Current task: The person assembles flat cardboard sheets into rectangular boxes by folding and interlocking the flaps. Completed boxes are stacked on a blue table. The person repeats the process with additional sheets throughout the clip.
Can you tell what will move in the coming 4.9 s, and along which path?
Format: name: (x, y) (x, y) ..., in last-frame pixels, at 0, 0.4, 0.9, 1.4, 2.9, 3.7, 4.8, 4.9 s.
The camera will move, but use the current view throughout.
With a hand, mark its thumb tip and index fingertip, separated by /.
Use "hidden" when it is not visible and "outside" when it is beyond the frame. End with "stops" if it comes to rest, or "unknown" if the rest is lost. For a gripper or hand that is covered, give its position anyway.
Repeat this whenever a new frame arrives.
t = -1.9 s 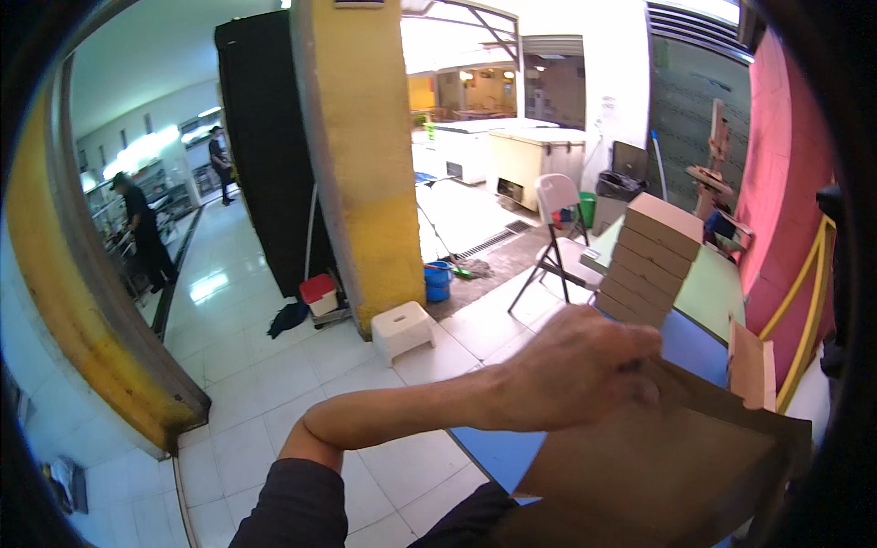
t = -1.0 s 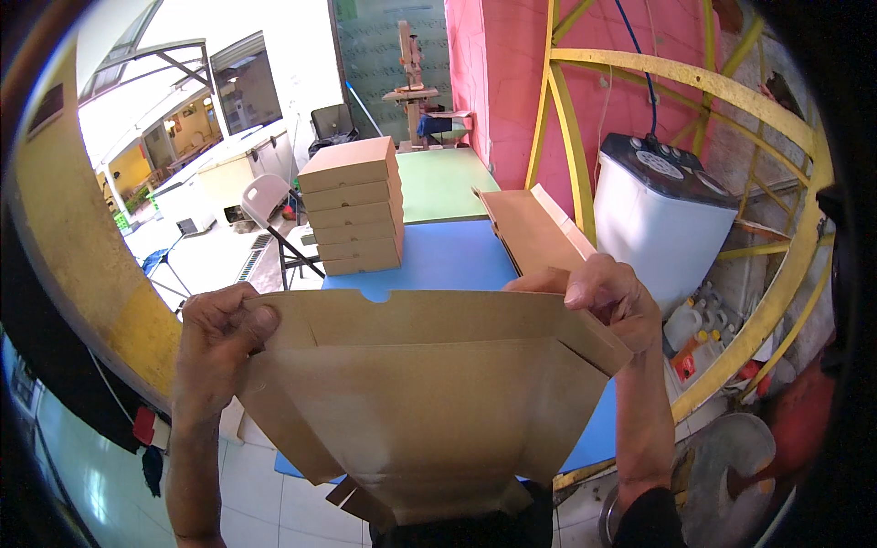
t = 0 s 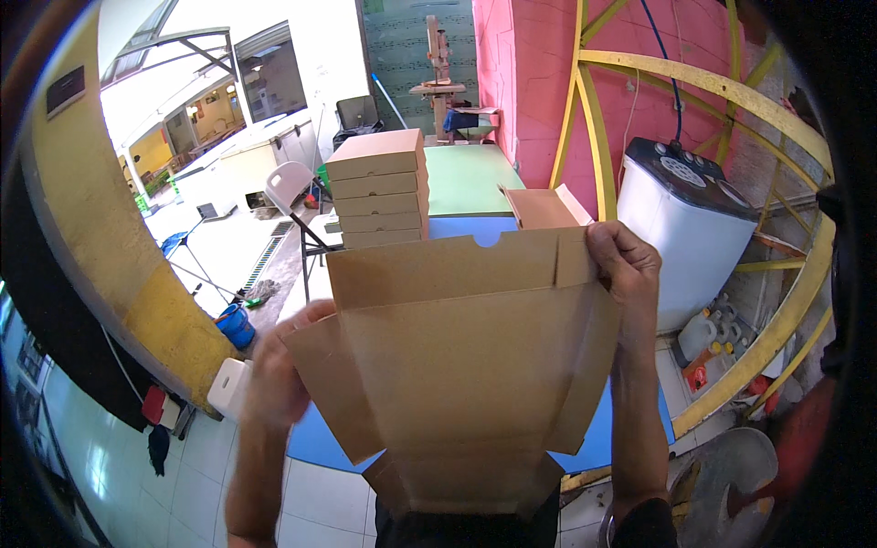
brown cardboard box blank: (459, 404) (460, 393) (458, 394) (438, 373) (448, 359) (462, 392) (454, 415) (452, 417)
left hand: (293, 306)/(342, 300) (327, 319)/(362, 328) (355, 346)/(378, 343) (336, 343)/(359, 339) (386, 354)/(396, 360) (403, 366)/(414, 378) (390, 407)/(403, 425) (387, 407)/(401, 426)
right hand: (591, 224)/(574, 239) (589, 273)/(561, 269) (568, 306)/(544, 317) (528, 327)/(513, 342) (518, 372)/(508, 350) (523, 361)/(512, 368) (513, 410)/(505, 424) (513, 416)/(505, 430)

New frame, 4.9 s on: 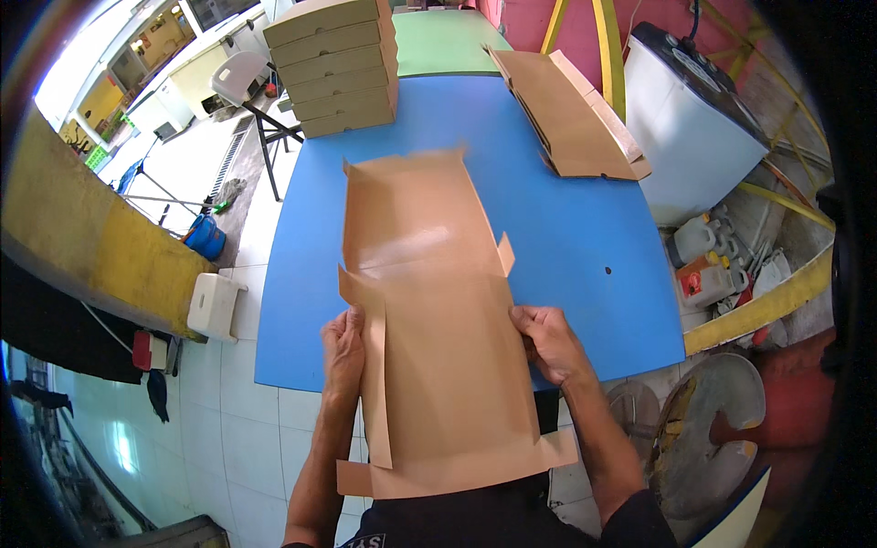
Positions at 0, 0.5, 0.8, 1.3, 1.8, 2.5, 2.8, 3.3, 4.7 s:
brown cardboard box blank: (436, 308) (435, 295) (443, 299) (438, 289) (438, 280) (431, 264) (428, 259) (427, 248) (532, 114)
left hand: (357, 302)/(376, 323) (362, 347)/(379, 368) (372, 375)/(392, 384) (377, 380)/(394, 381) (374, 371)/(392, 380) (372, 373)/(385, 398) (381, 385)/(394, 411) (442, 407)/(434, 437) unknown
right hand: (510, 307)/(500, 325) (516, 328)/(509, 346) (529, 331)/(520, 349) (520, 362)/(521, 373) (514, 386)/(511, 374) (520, 371)/(505, 384) (527, 368)/(508, 374) (529, 354)/(527, 338) unknown

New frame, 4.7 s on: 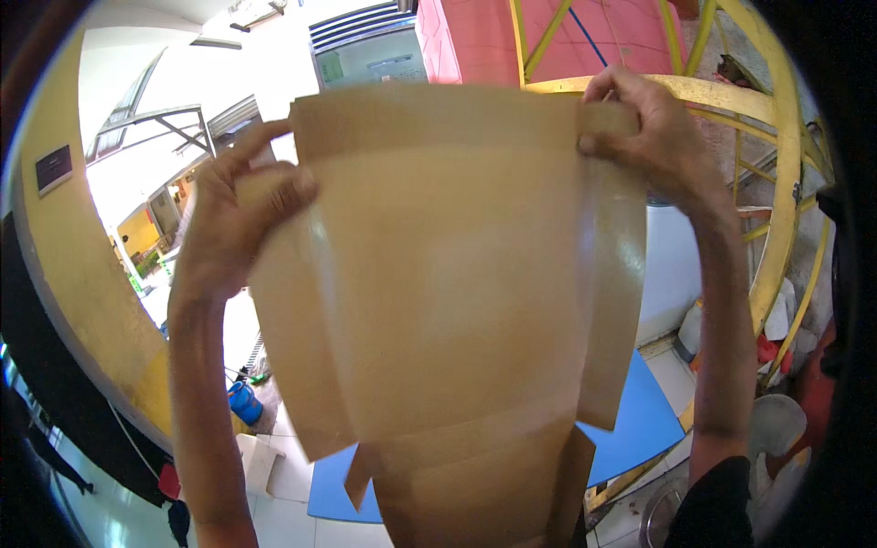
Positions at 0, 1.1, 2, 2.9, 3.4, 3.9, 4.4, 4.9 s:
brown cardboard box blank: (459, 342) (448, 446) (419, 422) (435, 438) (453, 433) (460, 438) (474, 430) (482, 428)
left hand: (331, 179)/(314, 130) (372, 311)/(390, 306) (298, 326)/(294, 342) (474, 482)/(476, 455) (537, 473)/(542, 463) (560, 462)/(561, 462) (577, 463)/(576, 462) (578, 453)/(569, 454)
right hand: (586, 140)/(595, 105) (409, 342)/(416, 341) (537, 301)/(526, 293) (577, 476)/(574, 461) (581, 454)/(573, 444) (578, 468)/(593, 436) (561, 475)/(586, 454) (575, 472)/(590, 462)

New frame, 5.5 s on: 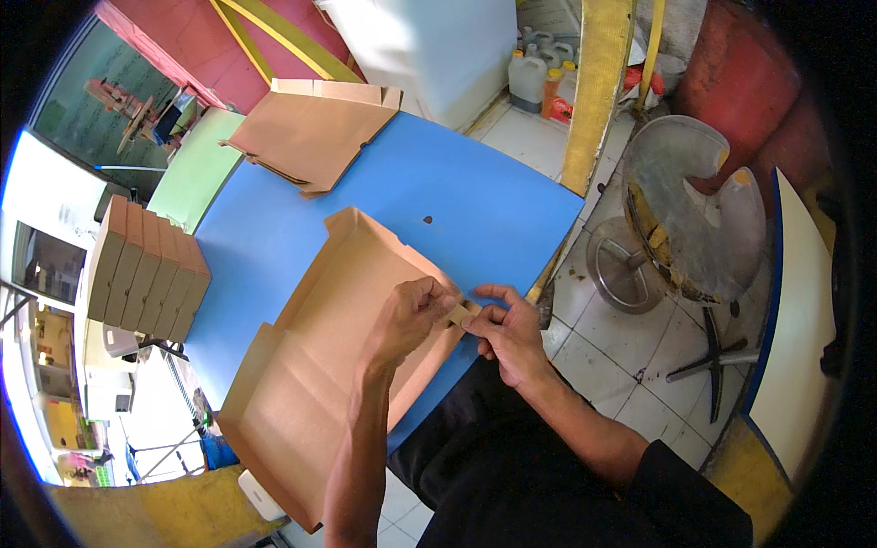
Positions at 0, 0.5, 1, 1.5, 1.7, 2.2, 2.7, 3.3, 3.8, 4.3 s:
brown cardboard box blank: (326, 356) (322, 361) (361, 355) (296, 348) (292, 351) (290, 357) (289, 357) (284, 359) (274, 357) (284, 399)
left hand: (450, 298)/(447, 308) (449, 301)/(442, 301) (501, 423)/(502, 417) (467, 401)/(442, 394) (429, 418)/(425, 431) (388, 416)/(385, 426) (386, 420)/(386, 422) (387, 430)/(384, 424) (379, 425)/(363, 413) (346, 522)/(311, 503)
right hand: (461, 321)/(474, 294) (479, 285)/(493, 264) (489, 288)/(481, 260) (420, 369)/(410, 341) (421, 374)/(411, 348) (397, 415)/(393, 379) (389, 413)/(389, 383) (386, 419)/(377, 379) (389, 442)/(375, 405) (424, 288)/(383, 280)

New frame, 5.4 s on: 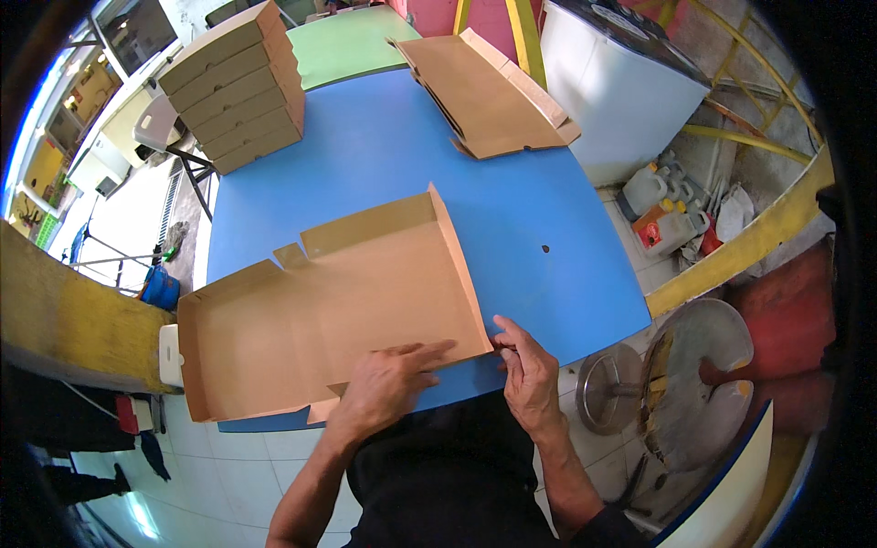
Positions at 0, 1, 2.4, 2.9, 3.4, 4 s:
brown cardboard box blank: (329, 312) (391, 305) (370, 301) (382, 347) (391, 259) (375, 255)
left hand: (435, 377)/(445, 353) (512, 336)/(497, 337) (499, 338)/(499, 338) (503, 423)/(498, 416) (507, 417)/(497, 390) (455, 373)/(447, 370)
right hand: (502, 351)/(500, 321) (512, 358)/(525, 346) (517, 345)/(532, 322) (552, 319)/(575, 284) (493, 352)/(494, 324) (465, 374)/(474, 337)

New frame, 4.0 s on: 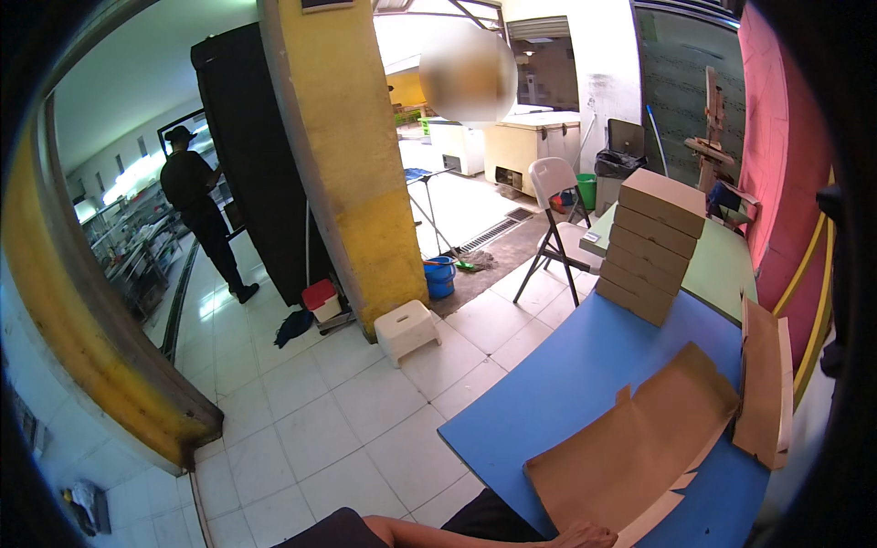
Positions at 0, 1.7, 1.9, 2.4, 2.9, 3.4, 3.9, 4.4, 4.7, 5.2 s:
brown cardboard box blank: (644, 449) (639, 452) (638, 450) (626, 488) (628, 488) (633, 458) (660, 458) (660, 444) (658, 409) (639, 410)
left hand: outside outside outside/(603, 539) (588, 464)/(591, 442) (594, 465)/(588, 457) (598, 457)/(582, 462) (573, 483)/(583, 461) (588, 449)/(595, 416) (645, 433)/(648, 417) (663, 460)/(668, 448)
right hand: outside/(625, 546) outside/(615, 544) outside/(633, 535) (649, 526)/(682, 515) (647, 519)/(666, 508) (677, 496)/(686, 492) (676, 477)/(680, 479) (675, 464)/(677, 466) (672, 457)/(673, 459) (669, 454)/(667, 456)

